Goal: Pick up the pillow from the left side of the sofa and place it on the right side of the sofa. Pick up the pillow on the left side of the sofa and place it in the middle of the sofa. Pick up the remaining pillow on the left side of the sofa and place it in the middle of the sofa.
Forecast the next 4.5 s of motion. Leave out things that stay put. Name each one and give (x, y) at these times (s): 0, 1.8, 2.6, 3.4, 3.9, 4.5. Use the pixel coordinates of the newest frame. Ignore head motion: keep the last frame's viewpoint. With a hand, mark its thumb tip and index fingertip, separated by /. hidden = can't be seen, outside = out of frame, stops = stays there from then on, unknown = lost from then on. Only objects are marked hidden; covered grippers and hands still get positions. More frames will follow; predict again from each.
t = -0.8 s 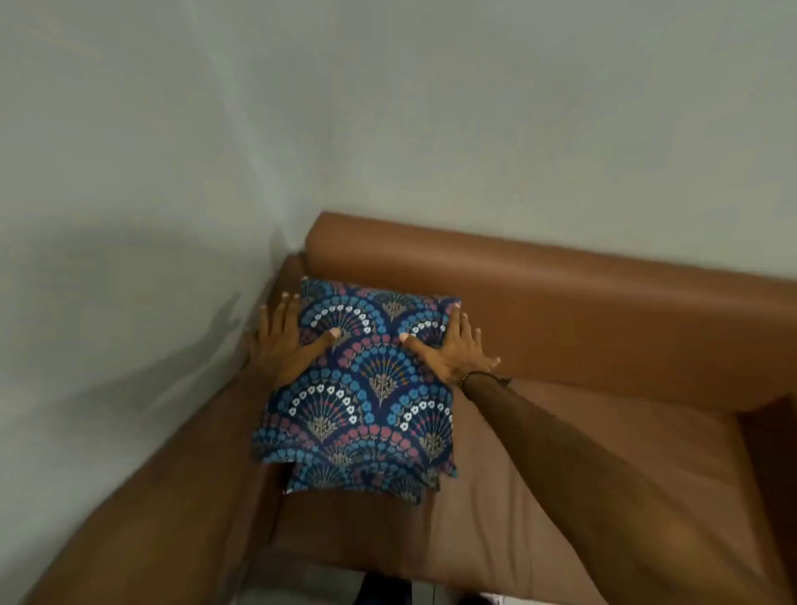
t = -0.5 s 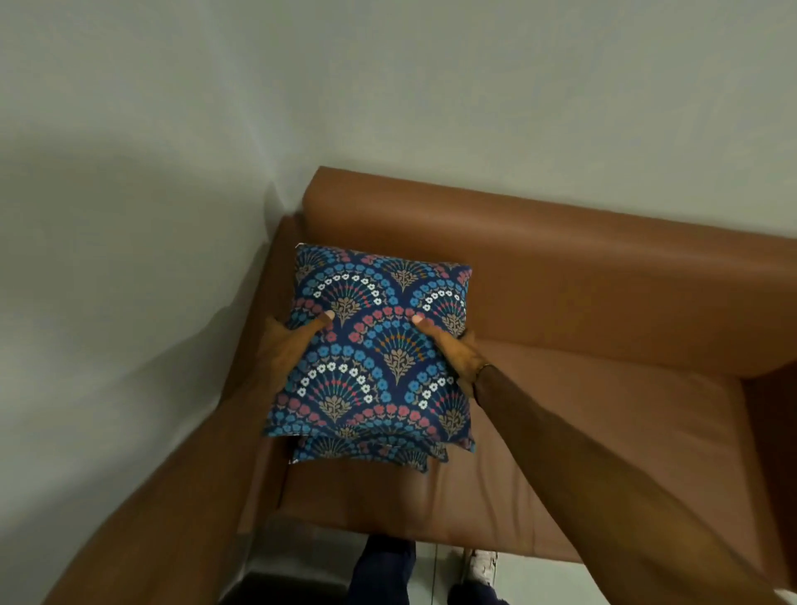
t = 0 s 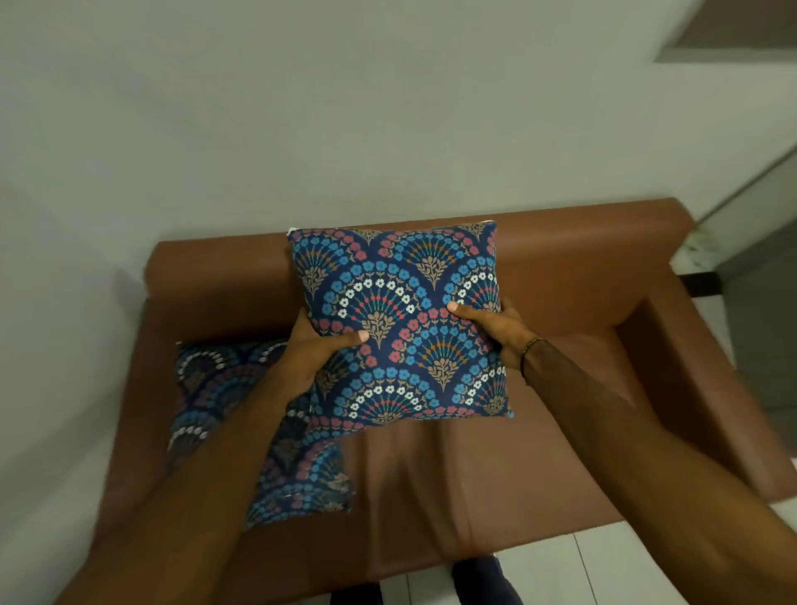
blue fan-patterned pillow: (398, 324) (608, 320) stops
blue fan-patterned pillow: (243, 418) (268, 422) (417, 342) (471, 339) stops
blue fan-patterned pillow: hidden hidden (299, 415) (287, 422) (265, 417) (266, 359)
left hand: (371, 338)/(331, 301) (258, 382)/(217, 376) (389, 362)/(362, 335) (310, 408)/(283, 395) (253, 421)/(221, 414) (237, 403)/(192, 378)
right hand: (447, 309)/(473, 306) (301, 383)/(313, 378) (458, 365)/(465, 338) (379, 418)/(400, 421) (290, 432)/(301, 406) (285, 403)/(308, 363)

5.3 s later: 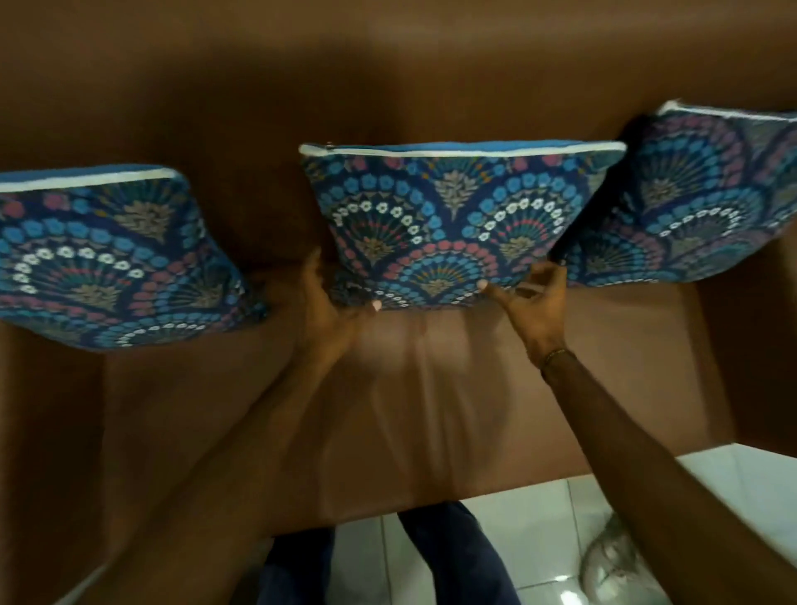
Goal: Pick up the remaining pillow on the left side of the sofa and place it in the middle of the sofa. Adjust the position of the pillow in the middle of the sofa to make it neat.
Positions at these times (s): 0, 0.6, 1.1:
left hand: (386, 297)/(318, 246) (416, 266)/(335, 240) (603, 298)/(573, 253)
right hand: (481, 274)/(530, 263) (491, 265)/(547, 211) (691, 259)/(729, 246)

